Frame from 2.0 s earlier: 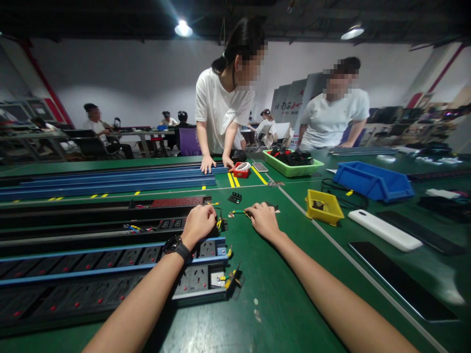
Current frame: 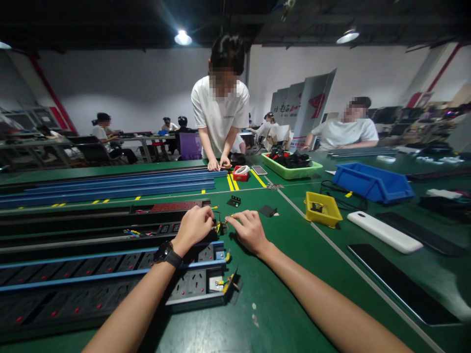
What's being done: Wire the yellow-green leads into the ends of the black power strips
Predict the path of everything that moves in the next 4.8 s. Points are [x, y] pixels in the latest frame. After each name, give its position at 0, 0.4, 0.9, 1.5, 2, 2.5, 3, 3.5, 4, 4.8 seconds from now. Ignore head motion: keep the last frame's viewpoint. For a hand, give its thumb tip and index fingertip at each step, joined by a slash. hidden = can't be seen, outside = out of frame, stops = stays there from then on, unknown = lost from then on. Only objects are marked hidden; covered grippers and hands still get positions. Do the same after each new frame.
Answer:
short yellow-green lead: [224, 223] [222, 226] [226, 226] [232, 226] [232, 226] [229, 216] [224, 222] [227, 221] [234, 224] [232, 235]
left hand: [207, 218]/[212, 220] [221, 229]/[222, 227] [222, 229]/[220, 229] [221, 229]/[221, 229] [219, 225]/[222, 226] [224, 223]/[223, 226] [225, 222]/[224, 227] [228, 223]/[226, 230] [228, 226]/[227, 230] [225, 247]/[225, 249]
right hand: [234, 221]/[226, 219] [229, 228]/[221, 225] [235, 223]/[229, 218] [249, 211]/[243, 211] [248, 209]/[243, 212] [244, 212]/[248, 214] [235, 240]/[240, 244] [229, 252]/[230, 253] [229, 251]/[231, 252] [230, 256]/[234, 259]

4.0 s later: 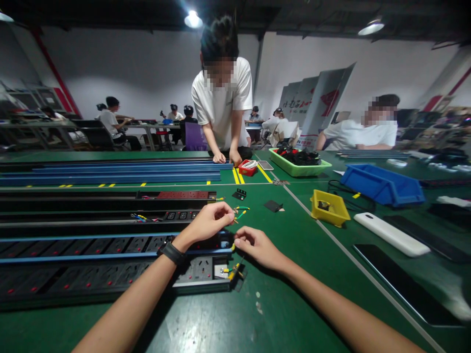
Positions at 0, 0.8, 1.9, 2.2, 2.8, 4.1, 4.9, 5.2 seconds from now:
short yellow-green lead: [241, 215] [238, 226] [234, 242] [233, 236] [234, 242] [239, 240] stops
left hand: [235, 216]/[233, 220] [230, 237]/[230, 239] [230, 243]/[231, 241] [226, 239]/[227, 238] [232, 241]/[230, 238] [233, 237]/[226, 244] stops
right hand: [234, 241]/[235, 242] [235, 246]/[238, 249] [235, 246]/[237, 248] [235, 246]/[237, 247] [235, 245]/[235, 246] [240, 230]/[245, 237] stops

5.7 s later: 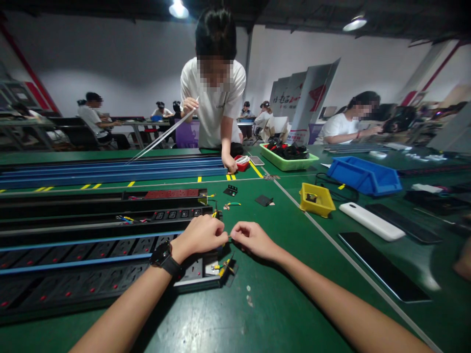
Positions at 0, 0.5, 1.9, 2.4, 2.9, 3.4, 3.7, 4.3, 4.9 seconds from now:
black square end cap plate: [263, 200] [263, 201] [257, 212] [260, 214] [265, 215] [262, 220] [263, 216] [234, 239] [231, 239]
right hand: [229, 234]/[233, 239] [267, 210]/[266, 199] [263, 209]/[264, 212] [267, 214]/[262, 212] [269, 211]/[264, 210] [264, 216]/[261, 216] [265, 217]/[264, 222] [236, 240]/[234, 243] [235, 249]/[229, 240]

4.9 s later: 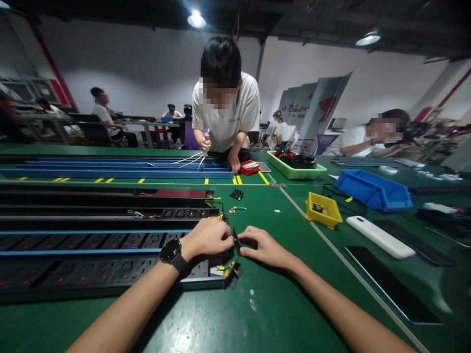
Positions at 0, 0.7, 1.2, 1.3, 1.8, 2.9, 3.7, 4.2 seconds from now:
right hand: [239, 252]/[234, 242] [234, 244]/[229, 241] [235, 243]/[230, 243] [235, 244]/[230, 244] [235, 247]/[231, 242] [232, 247]/[227, 229] [233, 247]/[226, 231] [234, 251]/[232, 234]

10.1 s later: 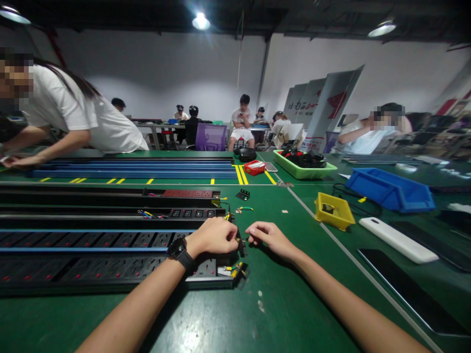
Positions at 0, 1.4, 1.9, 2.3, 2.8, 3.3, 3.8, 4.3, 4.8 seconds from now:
left hand: [233, 242]/[230, 245] [233, 241]/[229, 244] [233, 242]/[229, 244] [233, 242]/[229, 244] [233, 242]/[229, 244] [233, 241]/[230, 244] [233, 231]/[229, 239] [230, 240]/[231, 243] [230, 239]/[229, 242]
right hand: [248, 229]/[247, 235] [248, 229]/[247, 235] [248, 230]/[247, 235] [248, 230]/[247, 235] [248, 230]/[247, 236] [248, 229]/[247, 235] [255, 220]/[252, 224] [239, 247]/[240, 241] [240, 246]/[240, 241]

